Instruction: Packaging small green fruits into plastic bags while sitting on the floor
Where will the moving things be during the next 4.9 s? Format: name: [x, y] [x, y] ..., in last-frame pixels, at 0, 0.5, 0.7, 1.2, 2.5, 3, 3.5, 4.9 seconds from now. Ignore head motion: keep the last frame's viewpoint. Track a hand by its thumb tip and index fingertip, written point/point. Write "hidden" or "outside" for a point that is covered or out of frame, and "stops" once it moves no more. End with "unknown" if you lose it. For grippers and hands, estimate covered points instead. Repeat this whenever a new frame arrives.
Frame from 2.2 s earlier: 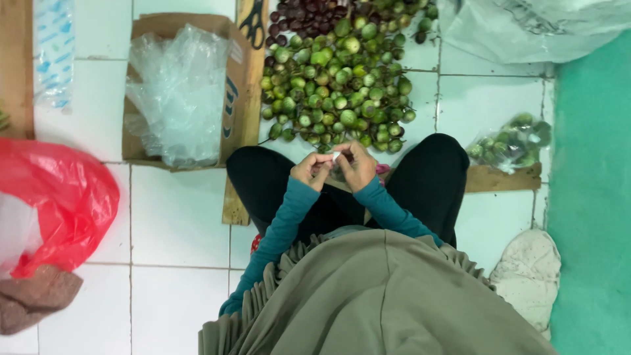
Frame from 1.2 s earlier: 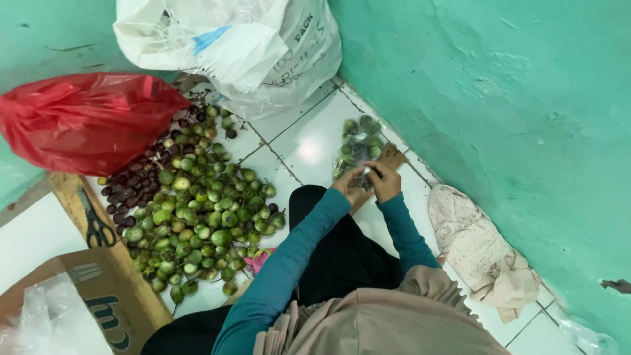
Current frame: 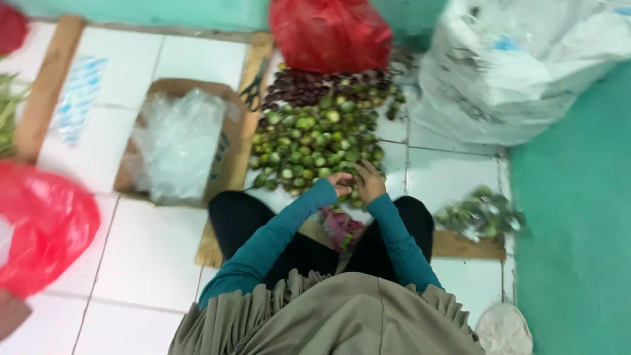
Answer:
pink patterned cloth: [341, 228] hidden hidden hidden [313, 219] [360, 208] [370, 204] [288, 195]
small clear plastic bag: hidden hidden hidden hidden [258, 194] [269, 180] [264, 177] [264, 177]
round green fruit: hidden hidden hidden hidden hidden hidden [309, 173] [291, 205]
left hand: [352, 189]/[352, 174] [195, 213]/[193, 205] [187, 225]/[185, 218] [177, 218]/[172, 211] [255, 212]/[233, 193] [315, 194]/[321, 187] [320, 174]/[303, 171] [303, 209]/[275, 183]
right hand: [355, 176]/[350, 165] [199, 214]/[197, 205] [184, 230]/[184, 223] [199, 209]/[193, 211] [326, 235]/[324, 222] [386, 204]/[379, 196] [391, 204]/[384, 207] [309, 188]/[313, 178]

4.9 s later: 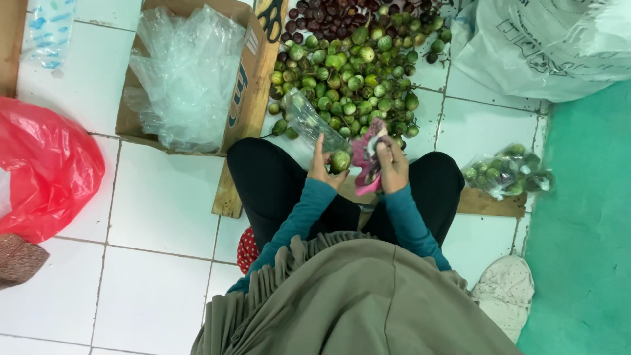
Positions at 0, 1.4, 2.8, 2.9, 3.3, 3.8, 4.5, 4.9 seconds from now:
pink patterned cloth: [369, 158] [356, 160] [338, 172] [343, 167] [346, 144] [371, 167] [392, 155] [363, 169]
round green fruit: [339, 160] [355, 163] [340, 181] [339, 182] [343, 179] [349, 174] [346, 181] [350, 183]
left hand: [352, 166]/[325, 132] [353, 172]/[347, 159] [333, 154]/[332, 153] [337, 161]/[339, 156] [338, 154]/[341, 147] [356, 178]/[345, 150] [359, 191]/[330, 150] [363, 188]/[341, 148]
right hand: [372, 148]/[373, 137] [376, 142]/[371, 153] [339, 163]/[341, 159] [350, 152]/[350, 152] [340, 169]/[342, 163] [383, 162]/[381, 157] [408, 134]/[422, 118] [359, 155]/[377, 137]

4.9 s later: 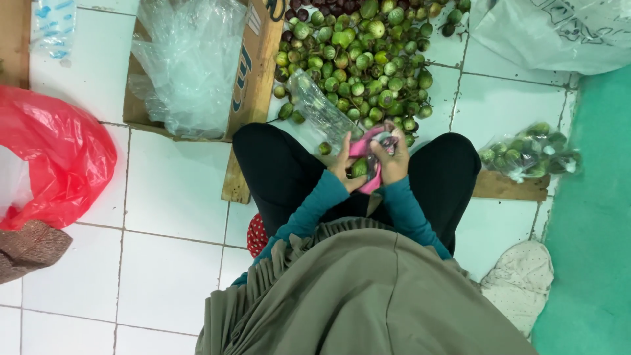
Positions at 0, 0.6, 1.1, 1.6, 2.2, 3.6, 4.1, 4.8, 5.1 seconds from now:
pink patterned cloth: [373, 153] [369, 162] [388, 157] [409, 147] [353, 145] [383, 153] [365, 157] [365, 159] [377, 158]
left hand: [372, 173]/[349, 131] [353, 158]/[353, 144] [345, 156]/[362, 158] [348, 162]/[368, 169] [352, 157]/[349, 150] [362, 168]/[356, 150] [361, 172]/[360, 153] [361, 174]/[361, 154] [363, 168]/[358, 148]
right hand: [369, 138]/[388, 120] [365, 150]/[375, 141] [390, 140]/[407, 124] [415, 128]/[433, 120] [365, 136]/[368, 128] [395, 135]/[395, 127] [373, 138]/[372, 133] [374, 139]/[372, 133] [385, 144]/[387, 133]

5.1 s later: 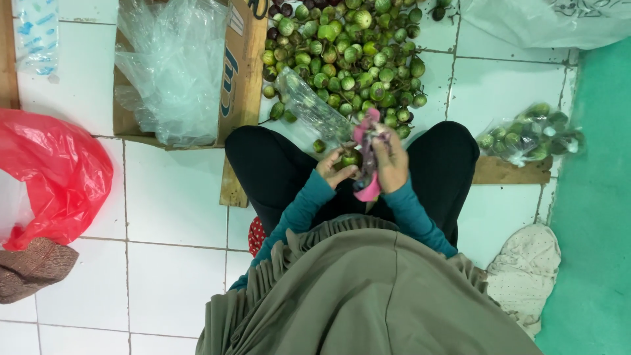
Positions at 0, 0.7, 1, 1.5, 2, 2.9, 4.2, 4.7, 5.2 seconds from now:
pink patterned cloth: [369, 154] [373, 156] [355, 163] [354, 133] [386, 137] [389, 146] [359, 181] stops
small clear plastic bag: [312, 106] [312, 106] [312, 106] [312, 106] [312, 106] [312, 106] [312, 106] [307, 101] [307, 121]
round green fruit: [350, 159] [350, 161] [347, 167] [352, 162] [356, 157] [352, 162] [363, 173] [371, 170] [345, 142]
left hand: [356, 165]/[351, 144] [356, 168]/[347, 146] [348, 167]/[343, 145] [345, 142]/[351, 146] [351, 155]/[353, 145] [358, 168]/[339, 135] [348, 151]/[338, 139] [338, 136]/[332, 132] [332, 146]/[329, 141]
right hand: [376, 139]/[376, 127] [377, 139]/[379, 128] [357, 141]/[360, 127] [344, 160]/[345, 143] [403, 119]/[409, 110] [386, 127]/[404, 113] [375, 167]/[372, 163] [379, 177]/[380, 165] [357, 147]/[359, 135]

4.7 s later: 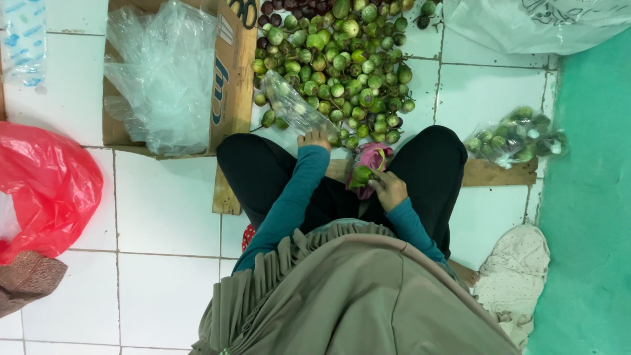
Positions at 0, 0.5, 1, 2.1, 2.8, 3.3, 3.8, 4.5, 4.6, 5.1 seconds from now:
pink patterned cloth: [372, 161] [372, 161] [372, 161] [372, 161] [372, 161] [372, 161] [372, 161] [368, 160] [372, 158] [384, 179]
small clear plastic bag: [297, 108] [299, 127] [272, 141] [253, 148] [284, 143] [291, 149] [287, 148] [299, 139] [309, 134] [314, 115]
round green fruit: [362, 175] [335, 148] hidden hidden [306, 145] [304, 150] [302, 155] hidden hidden hidden
left hand: [329, 141]/[323, 138] [323, 151]/[320, 146] [317, 143]/[316, 140] [303, 148]/[300, 148] [299, 145]/[297, 143] [298, 145]/[296, 143] [279, 148]/[275, 146] [333, 166]/[327, 157] [328, 156]/[317, 146] [323, 139]/[308, 134]
right hand: [370, 181]/[371, 170] [347, 153]/[349, 141] [315, 134]/[320, 127] [317, 131]/[306, 121] [319, 130]/[310, 131] [318, 129]/[308, 140] [309, 129]/[293, 130] [350, 172]/[358, 151] [352, 170]/[358, 149] [384, 166]/[389, 148]

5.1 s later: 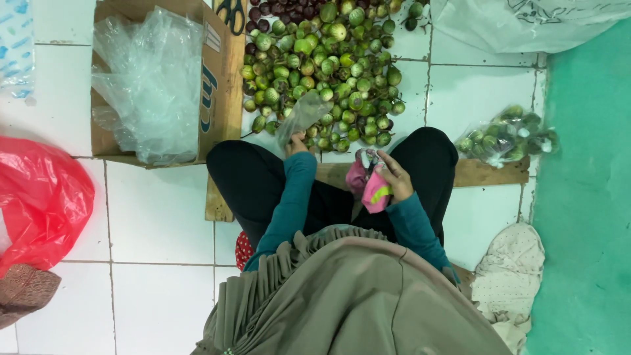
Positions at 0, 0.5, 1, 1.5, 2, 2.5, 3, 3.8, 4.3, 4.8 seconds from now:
pink patterned cloth: [370, 180] [377, 159] [385, 147] [374, 163] [374, 166] [390, 163] [379, 160] [377, 192] [354, 194] [378, 167]
small clear plastic bag: [303, 118] [305, 131] stops
round pale green fruit: hidden hidden [379, 171] [370, 169] [362, 166] [353, 163] [359, 171] [333, 164] [334, 160] hidden
left hand: [313, 142]/[298, 137] [342, 147]/[339, 145] [377, 170]/[377, 152] [380, 160]/[361, 133] [373, 151]/[366, 138] [360, 163]/[349, 134] [365, 180]/[355, 138] [339, 168]/[317, 143] [342, 164]/[324, 146] [323, 129]/[321, 118]
right hand: [371, 167]/[376, 149] [381, 152]/[388, 130] [400, 130]/[399, 126] [370, 146]/[382, 133] [370, 151]/[382, 132] [390, 146]/[398, 133] [377, 140]/[381, 135] [360, 179]/[361, 151] [343, 173]/[343, 165] [371, 140]/[372, 135]

